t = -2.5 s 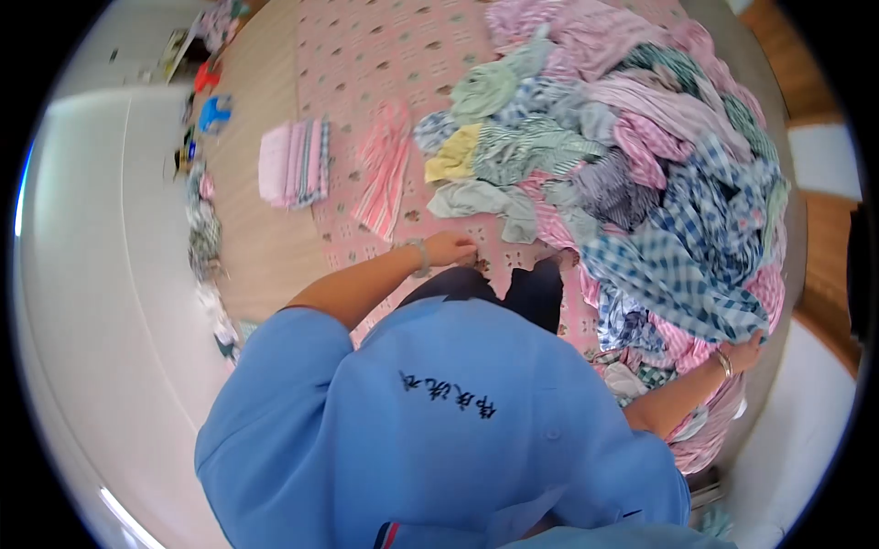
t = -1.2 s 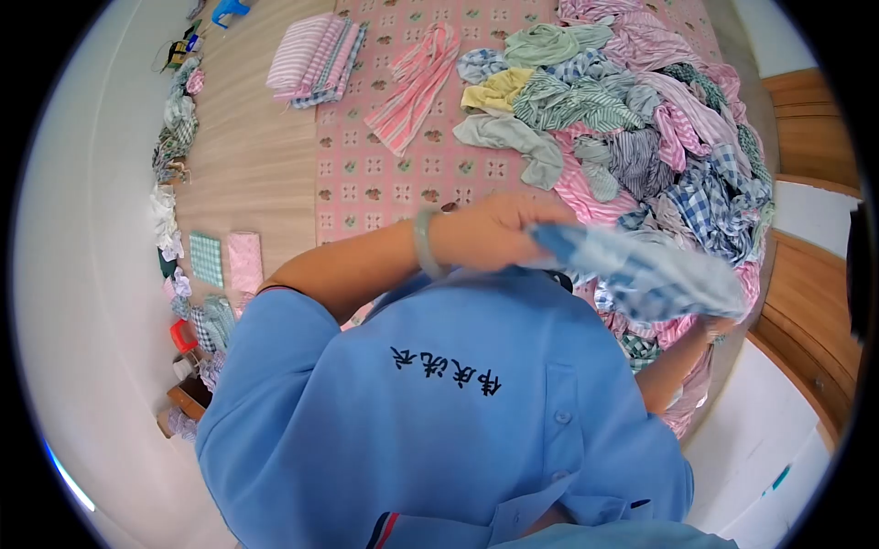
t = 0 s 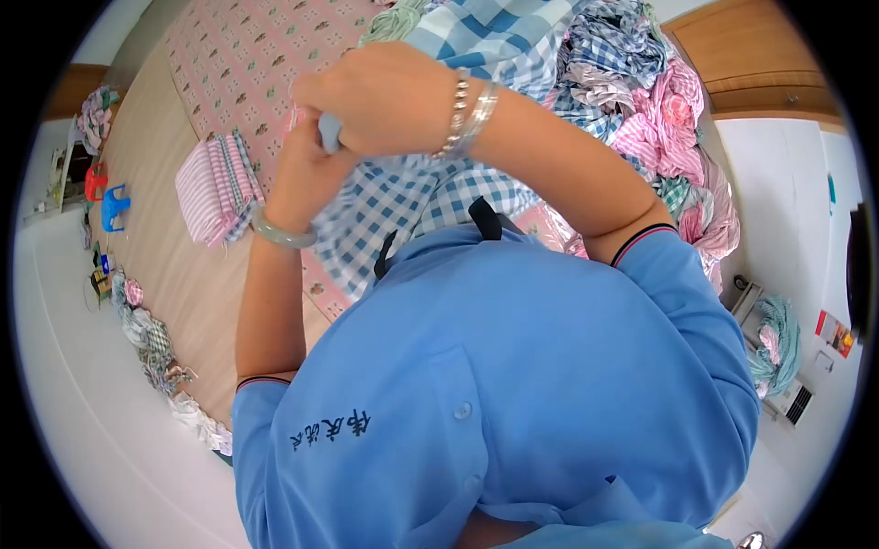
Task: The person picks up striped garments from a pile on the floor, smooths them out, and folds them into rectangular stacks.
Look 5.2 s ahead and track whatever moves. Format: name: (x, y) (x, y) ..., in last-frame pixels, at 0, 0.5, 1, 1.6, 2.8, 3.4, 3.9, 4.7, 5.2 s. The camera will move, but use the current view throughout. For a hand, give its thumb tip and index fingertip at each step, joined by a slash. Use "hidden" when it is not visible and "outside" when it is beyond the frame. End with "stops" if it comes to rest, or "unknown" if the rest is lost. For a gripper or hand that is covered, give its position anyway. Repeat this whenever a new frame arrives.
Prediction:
blue and white checkered sheet: (419, 185) (415, 161) (350, 204) (499, 138) (465, 166) (552, 46) (564, 132) stops
pale pink and white striped sheet: (600, 89) (600, 89) (600, 89) (600, 89) (600, 89) (600, 89) (585, 87) (658, 63) (545, 38)
left hand: (357, 139)/(348, 99) (346, 182)/(334, 147) (90, 335)/(90, 312) (135, 288)/(137, 273) (280, 212)/(279, 186) (539, 61)/(541, 54) (531, 96)/(524, 101) (656, 51)/(650, 55) (428, 14)/(432, 17)
right hand: (350, 118)/(345, 101) (343, 152)/(316, 127) (504, 161)/(498, 146) (280, 278)/(259, 256) (306, 133)/(275, 135) (642, 88)/(633, 89) (588, 97)/(591, 107) (668, 61)/(653, 65) (639, 75)/(607, 84)

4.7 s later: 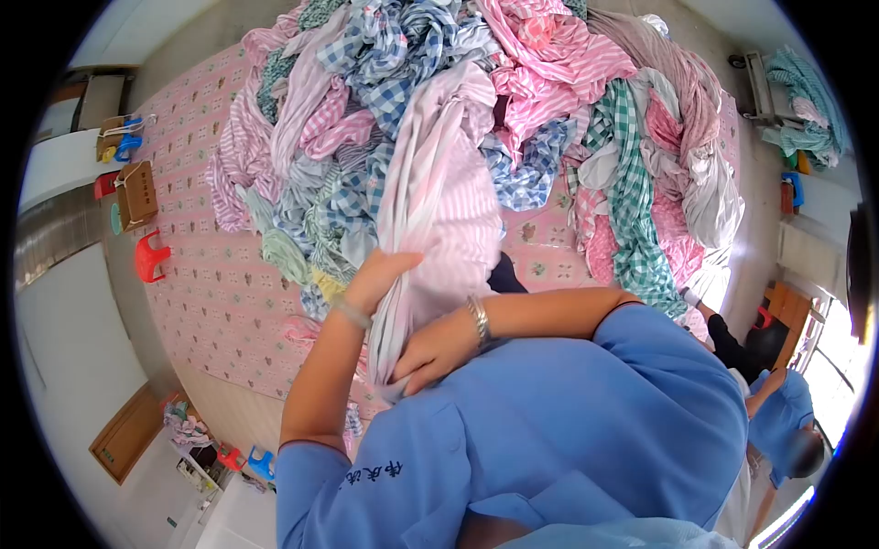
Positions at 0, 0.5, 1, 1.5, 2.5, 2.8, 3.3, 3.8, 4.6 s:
pale pink and white striped sheet: (439, 220) (357, 438) (386, 437) (399, 373) (380, 469) (428, 451) (435, 492) (411, 515) (388, 491)
left hand: (414, 261)/(419, 237) outside (314, 493)/(301, 475) (375, 397)/(373, 376) (398, 498)/(392, 488) (439, 536)/(434, 523) outside/(414, 545) (397, 518)/(366, 519) (353, 478)/(336, 478)
right hand: (424, 379)/(422, 378) (447, 223)/(441, 229) (384, 416)/(393, 410) (420, 442)/(415, 426) (387, 468)/(384, 453) (432, 387)/(445, 369) (447, 397)/(444, 389) (355, 519)/(350, 510) (358, 515)/(348, 511)

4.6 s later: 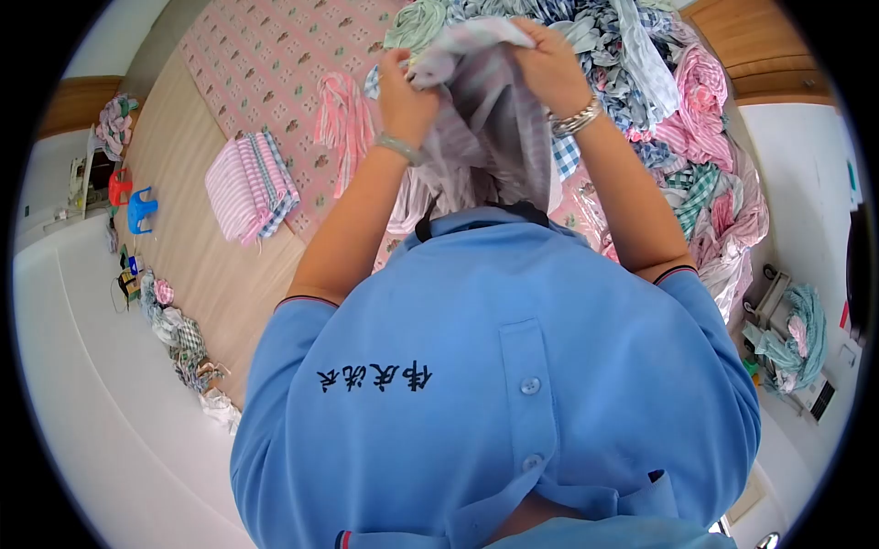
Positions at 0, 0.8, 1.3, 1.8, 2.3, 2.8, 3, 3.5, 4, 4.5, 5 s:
pale pink and white striped sheet: (481, 117) (456, 106) (318, 200) (452, 111) (410, 173) (361, 160) (394, 160) (397, 138) (343, 263) (295, 204) (321, 173)
left hand: (429, 81)/(406, 62) (208, 85)/(215, 84) unknown
right hand: (516, 36)/(502, 25) (666, 23)/(661, 7) (503, 165)/(497, 162) (409, 155)/(396, 148) (502, 128)/(496, 126) (519, 54)/(510, 46) (490, 65)/(497, 64) (498, 34)/(496, 31) (754, 44)/(754, 42) (325, 118)/(326, 132) (326, 89)/(328, 101)

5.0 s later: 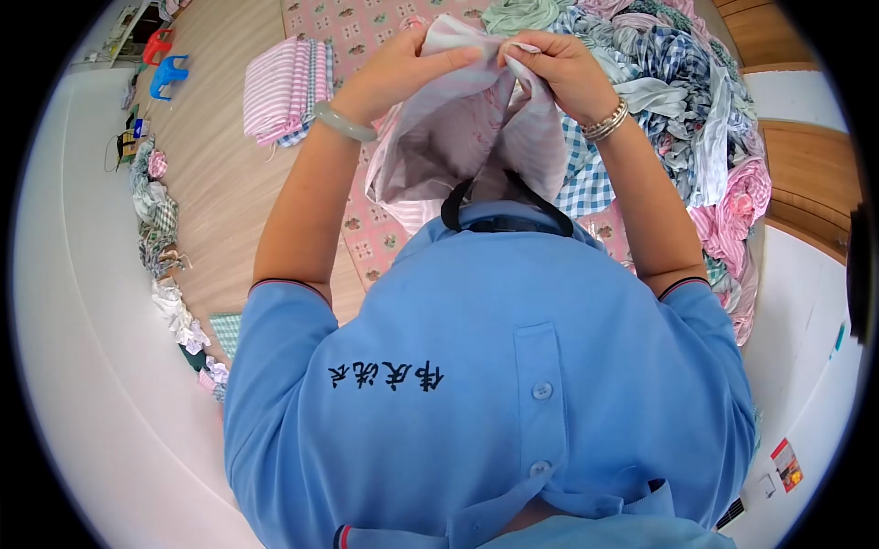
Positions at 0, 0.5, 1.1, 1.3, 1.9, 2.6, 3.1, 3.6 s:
pale pink and white striped sheet: (460, 124) (486, 115) (428, 145) (416, 141) (564, 122) (440, 107) (424, 125) (421, 127)
left hand: (469, 47)/(479, 42) (459, 43)/(500, 20) (213, 40)/(224, 20) (134, 146)/(130, 136) (137, 292)/(135, 296) (274, 142)/(288, 137) (445, 116)/(454, 120) (461, 115)/(475, 121)
right hand: (513, 50)/(503, 60) (546, 41)/(530, 51) (645, 22)/(627, 14) (735, 42)/(730, 36) (822, 134)/(823, 138) (588, 1)/outside (467, 79)/(466, 83) (473, 130)/(468, 114)

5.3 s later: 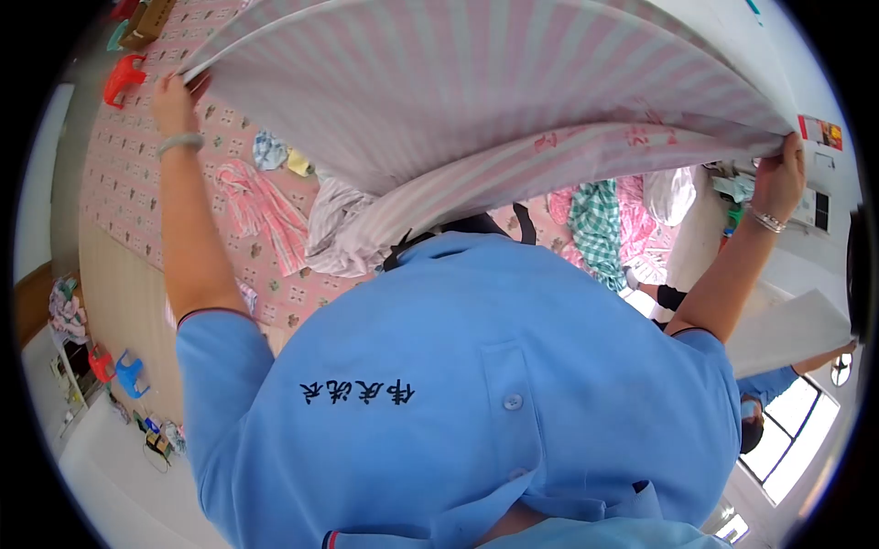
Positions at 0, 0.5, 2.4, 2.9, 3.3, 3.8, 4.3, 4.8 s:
pale pink and white striped sheet: (474, 110) (462, 175) (537, 39) (678, 3) (406, 172) (319, 331) (292, 291) (291, 274)
left hand: (179, 67)/(190, 62) (331, 320)/(323, 322) outside unknown
right hand: (794, 134)/(788, 121) (603, 174)/(602, 173) (714, 97)/(721, 96) (837, 196)/(841, 201) outside (326, 205)/(317, 197) (372, 202)/(362, 194) (451, 141)/(446, 132)

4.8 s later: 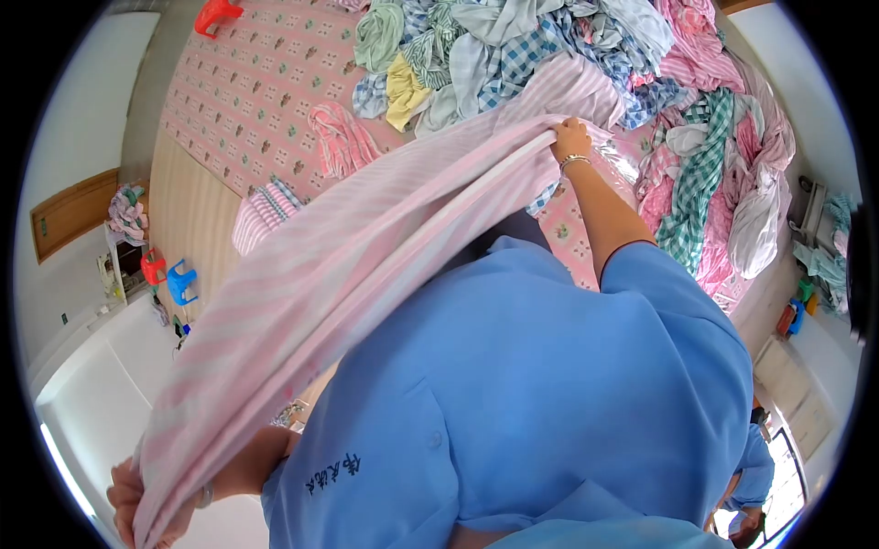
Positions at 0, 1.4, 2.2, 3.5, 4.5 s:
pale pink and white striped sheet: (364, 247) (291, 213) (574, 4) outside outside

